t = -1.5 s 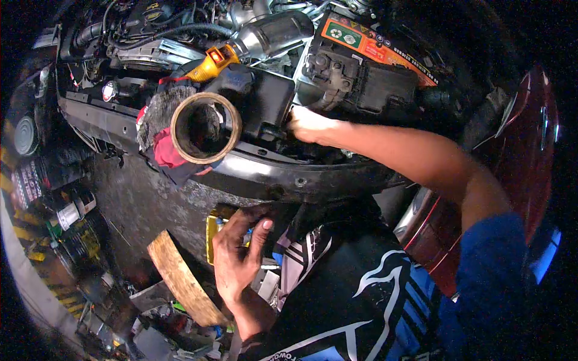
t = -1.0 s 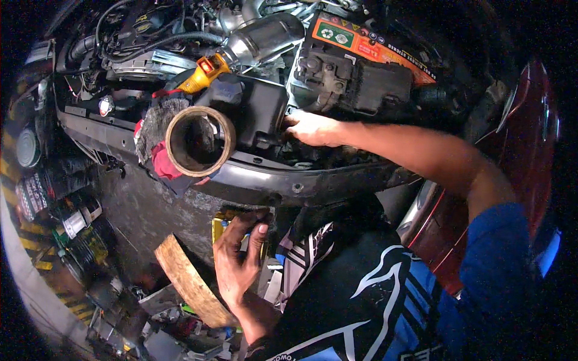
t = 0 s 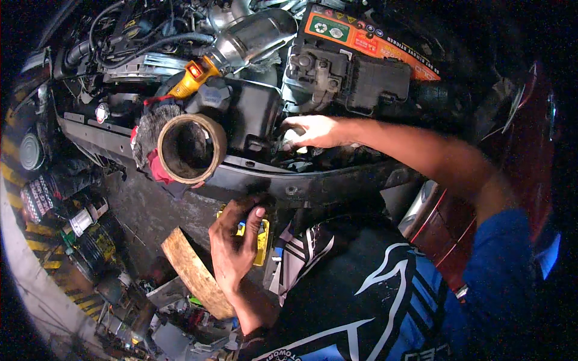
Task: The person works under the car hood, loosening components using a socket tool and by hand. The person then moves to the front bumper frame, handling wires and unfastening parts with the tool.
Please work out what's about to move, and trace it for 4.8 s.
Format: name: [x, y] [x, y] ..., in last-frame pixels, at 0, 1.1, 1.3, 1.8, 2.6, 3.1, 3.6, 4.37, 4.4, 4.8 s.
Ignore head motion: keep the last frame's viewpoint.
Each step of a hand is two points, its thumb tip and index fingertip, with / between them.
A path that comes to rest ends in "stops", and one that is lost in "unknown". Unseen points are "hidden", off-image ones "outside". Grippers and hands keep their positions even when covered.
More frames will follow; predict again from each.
left hand: [257, 209]/[253, 202] [262, 200]/[260, 192] [263, 199]/[261, 190] [261, 202]/[260, 193] [263, 205]/[261, 195] [263, 200]/[258, 196] [281, 198]/[276, 187] [349, 25]/[338, 18] [348, 23]/[338, 16] [353, 88]/[334, 62]
right hand: [290, 148]/[285, 125] [299, 151]/[284, 129] [296, 147]/[285, 130] [293, 138]/[286, 134] [294, 146]/[283, 131] [288, 141]/[279, 125] [311, 160]/[306, 144] [443, 149]/[453, 136] stops

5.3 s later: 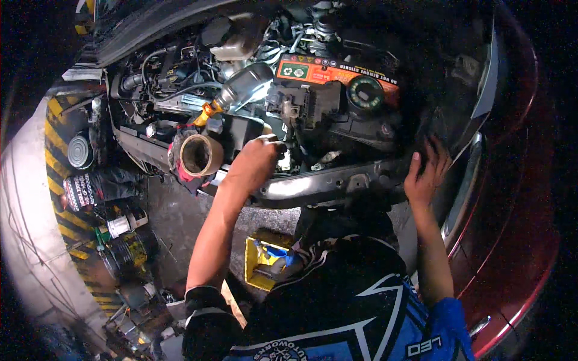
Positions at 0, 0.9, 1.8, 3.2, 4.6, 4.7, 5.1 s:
left hand: [270, 152]/[275, 149] [272, 154]/[275, 155] [278, 151]/[275, 155] [270, 159]/[266, 161] [278, 156]/[279, 155] [274, 157]/[273, 158] [296, 90]/[297, 85]

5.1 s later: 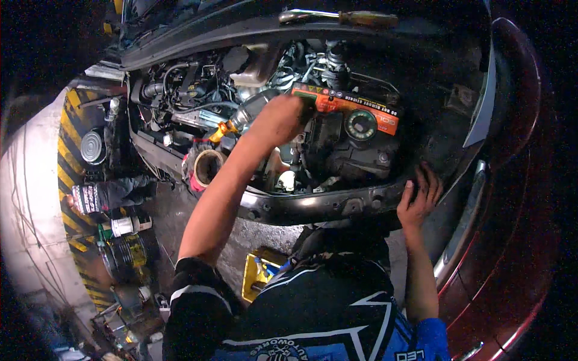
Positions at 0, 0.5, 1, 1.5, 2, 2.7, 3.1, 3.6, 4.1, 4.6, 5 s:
left hand: [299, 119]/[301, 115] [308, 105]/[310, 101] [276, 185]/[289, 176] [285, 184]/[289, 183] [279, 185]/[290, 180] [284, 186]/[289, 183] [290, 183]/[291, 181] [283, 185]/[286, 183] [284, 188]/[287, 185] outside outside

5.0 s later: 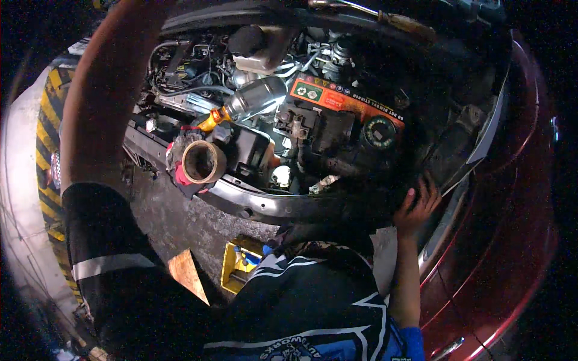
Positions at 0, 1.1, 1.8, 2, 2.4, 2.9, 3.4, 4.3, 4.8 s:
long metal socket wrench: hidden [298, 204] [271, 183] [270, 181] [258, 181] [266, 192] [263, 195] [260, 174] [259, 172]
left hand: outside [269, 202]/[255, 180] [256, 215]/[254, 205] [257, 216]/[253, 206] [257, 216]/[253, 208] [262, 207]/[255, 188] [259, 197]/[260, 185] [245, 181]/[238, 167] [243, 186]/[232, 167]
right hand: [413, 190]/[421, 177] [305, 222]/[302, 206] [277, 195]/[274, 184] [277, 191]/[279, 180] [264, 196]/[260, 184] [275, 206]/[271, 192] [276, 198]/[269, 186] [263, 185]/[258, 171] [263, 185]/[259, 174]

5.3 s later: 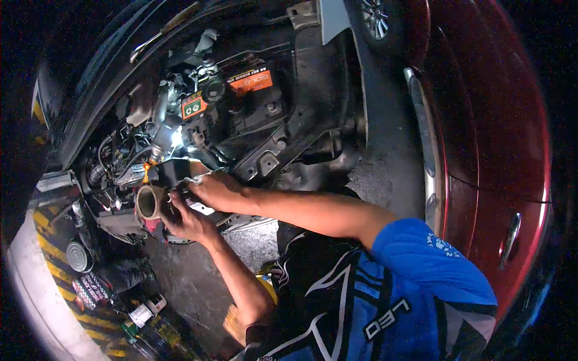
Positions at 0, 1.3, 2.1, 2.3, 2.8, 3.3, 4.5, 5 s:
long metal socket wrench: [184, 186] [197, 189] [181, 195] [182, 193] [181, 190] [180, 183] [178, 196] [185, 191]
left hand: [173, 194]/[168, 190] [174, 192]/[167, 183] [172, 195]/[167, 186] [175, 196]/[166, 187] [173, 203]/[170, 195] [177, 195]/[178, 188] [162, 202]/[181, 199] [174, 192]/[189, 186]
right hand: [193, 190]/[187, 182] [213, 184]/[200, 178] [257, 125]/[253, 117] [266, 121]/[266, 116] [272, 124]/[272, 124] [273, 124]/[270, 125] [271, 125]/[269, 126] [274, 120]/[275, 122]

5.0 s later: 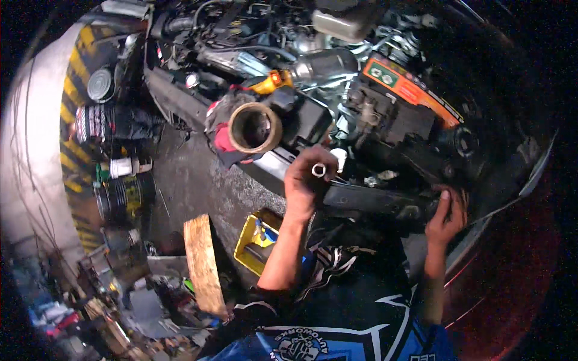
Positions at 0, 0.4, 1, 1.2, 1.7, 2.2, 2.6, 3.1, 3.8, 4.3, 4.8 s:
long metal socket wrench: [321, 169] [317, 166] [313, 166] [314, 165] [315, 155] [315, 160] [312, 152] [340, 135] [315, 143] [311, 147] [319, 149]
left hand: [309, 160]/[327, 164] [311, 163]/[324, 163] [311, 177]/[322, 165] [323, 174]/[323, 166] [294, 156]/[298, 144] [305, 159]/[308, 145] [306, 155]/[320, 141] [341, 155]/[332, 140] [321, 155]/[318, 148] [318, 157]/[315, 152] [313, 154]/[300, 130]
right hand: [447, 190]/[441, 186] [447, 188]/[441, 186] [440, 189]/[438, 185] [439, 189]/[437, 185] [445, 190]/[440, 187] [440, 190]/[438, 187] [417, 194]/[421, 174] [324, 151]/[322, 136] [308, 155]/[300, 144] [309, 161]/[301, 144] [354, 165]/[353, 139]

